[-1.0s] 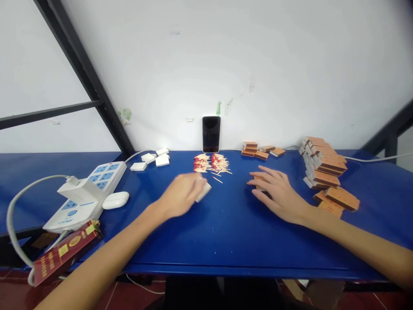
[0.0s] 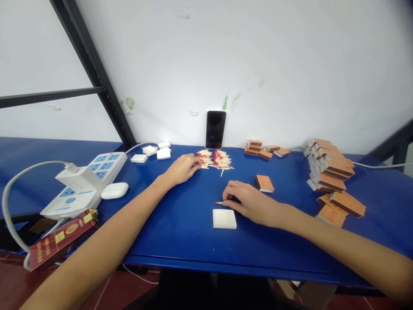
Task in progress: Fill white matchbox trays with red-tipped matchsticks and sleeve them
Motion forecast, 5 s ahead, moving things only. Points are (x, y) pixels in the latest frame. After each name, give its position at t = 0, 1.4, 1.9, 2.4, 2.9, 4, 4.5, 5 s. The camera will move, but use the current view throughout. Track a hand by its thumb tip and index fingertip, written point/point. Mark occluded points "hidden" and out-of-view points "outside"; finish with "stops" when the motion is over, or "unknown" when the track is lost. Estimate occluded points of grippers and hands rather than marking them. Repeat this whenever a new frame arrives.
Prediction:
left hand: (200, 166)/(201, 169) (214, 183)/(216, 186) (202, 171)/(206, 167) (212, 178)/(210, 179) (209, 182)/(213, 183) (221, 180)/(222, 179) (215, 182)/(215, 184) (200, 167)/(200, 167)
right hand: (224, 202)/(227, 206) (223, 191)/(225, 193) (218, 173)/(218, 173) (221, 178)/(222, 181) (226, 181)/(231, 184) (232, 176)/(233, 178) (227, 171)/(227, 171) (223, 184)/(224, 185)

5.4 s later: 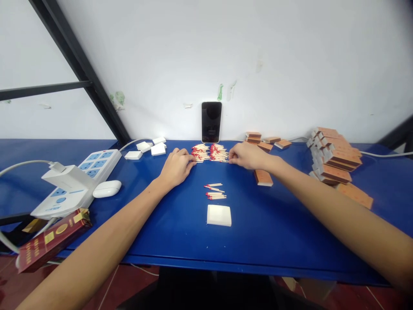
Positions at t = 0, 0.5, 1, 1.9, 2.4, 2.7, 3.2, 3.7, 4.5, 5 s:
left hand: (195, 162)/(195, 162) (194, 162)/(195, 162) (194, 162)/(195, 163) (209, 173)/(209, 176) (195, 161)/(195, 161) (198, 161)/(197, 161) (197, 160)/(197, 161) (203, 165)/(202, 168) (195, 160)/(196, 160) (196, 161)/(198, 160)
right hand: (232, 161)/(231, 162) (232, 173)/(232, 177) (215, 169)/(219, 172) (222, 163)/(221, 166) (219, 162)/(221, 165) (212, 165)/(212, 165) (213, 175)/(218, 178) (222, 157)/(223, 158) (217, 159)/(218, 161) (217, 159)/(218, 163)

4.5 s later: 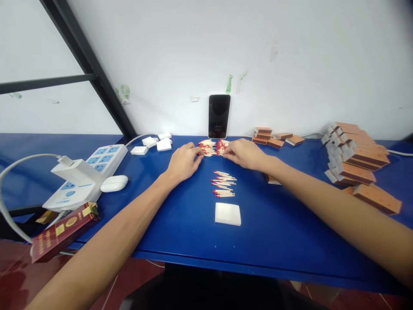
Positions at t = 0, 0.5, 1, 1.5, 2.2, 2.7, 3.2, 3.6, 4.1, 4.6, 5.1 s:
left hand: (202, 155)/(203, 156) (202, 157)/(204, 155) (202, 157)/(204, 157) (204, 159)/(204, 161) (206, 154)/(205, 155) (201, 154)/(201, 155) (203, 157)/(203, 159) (205, 158)/(205, 160) (217, 160)/(218, 163) (215, 161)/(216, 164) (215, 162)/(216, 165)
right hand: (225, 155)/(226, 157) (224, 155)/(226, 160) (225, 173)/(224, 176) (229, 156)/(228, 157) (218, 157)/(213, 156) (216, 159)/(215, 161) (227, 152)/(226, 155) (227, 157)/(228, 159) (227, 164)/(227, 166) (226, 159)/(224, 160) (224, 161)/(224, 162)

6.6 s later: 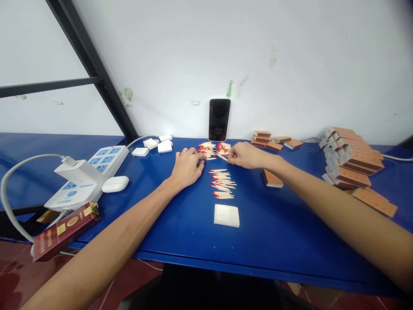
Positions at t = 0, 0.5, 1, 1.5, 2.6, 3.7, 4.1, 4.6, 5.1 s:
left hand: (204, 161)/(206, 160) (205, 161)/(207, 161) (205, 162)/(207, 161) (205, 162)/(207, 161) (205, 161)/(203, 164) (210, 165)/(216, 165) (214, 177)/(219, 172) (224, 202)/(220, 176) (224, 190)/(218, 183)
right hand: (230, 162)/(235, 166) (231, 165)/(233, 168) (225, 164)/(225, 167) (226, 168)/(226, 172) (231, 164)/(231, 170) (224, 158)/(223, 162) (222, 176)/(222, 175) (229, 200)/(221, 176) (223, 191)/(223, 183)

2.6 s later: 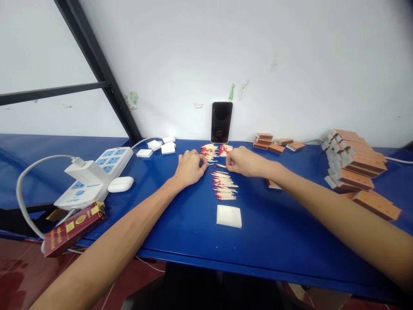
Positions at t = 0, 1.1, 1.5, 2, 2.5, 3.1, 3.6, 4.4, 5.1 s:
bunch of red-tipped matchsticks: (225, 185) (225, 185) (225, 185) (224, 186) (224, 183) (226, 182) (228, 185) (233, 210) (234, 209)
red-tipped matchstick: hidden hidden hidden hidden hidden hidden hidden (239, 216) (228, 233)
left hand: (207, 163)/(206, 166) (213, 166)/(218, 166) (217, 178)/(221, 174) (227, 203)/(222, 177) (226, 191)/(220, 184) (224, 187)/(218, 185) (221, 190)/(219, 193) (230, 218)/(229, 207) (239, 225)/(229, 213)
right hand: (233, 166)/(234, 171) (226, 160)/(226, 163) (225, 178)/(225, 176) (232, 201)/(223, 177) (226, 192)/(225, 184) (227, 185)/(228, 188) (233, 188)/(234, 194) (238, 214)/(237, 213) (236, 211)/(233, 213)

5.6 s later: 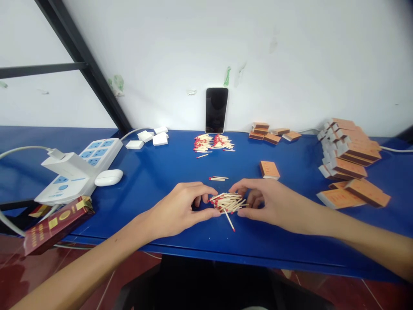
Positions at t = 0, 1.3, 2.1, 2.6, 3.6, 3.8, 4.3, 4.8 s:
white matchbox tray: (225, 207) (222, 205) (221, 208) (219, 206) (219, 207) (220, 206) (211, 220) (214, 209)
bunch of red-tipped matchsticks: (227, 202) (224, 203) (221, 206) (220, 203) (219, 204) (219, 204) (211, 219) (214, 208)
red-tipped matchstick: (230, 220) (230, 220) (230, 220) (230, 220) (222, 183) hidden hidden hidden
few red-tipped matchsticks: (219, 178) (219, 178) (219, 178) (219, 178) (219, 178) (219, 178) (219, 178) (223, 191)
left hand: (221, 212)/(220, 197) (214, 216)/(223, 197) (219, 217)/(227, 203) (212, 212)/(220, 202) (215, 198)/(215, 190) (215, 214)/(213, 196) (204, 231)/(204, 212) (208, 220)/(207, 197)
right hand: (239, 212)/(231, 198) (238, 217)/(228, 189) (234, 207)/(231, 205) (235, 205)/(226, 202) (221, 186)/(222, 187) (221, 200)/(221, 204) (220, 189)/(222, 191) (227, 189)/(234, 194)

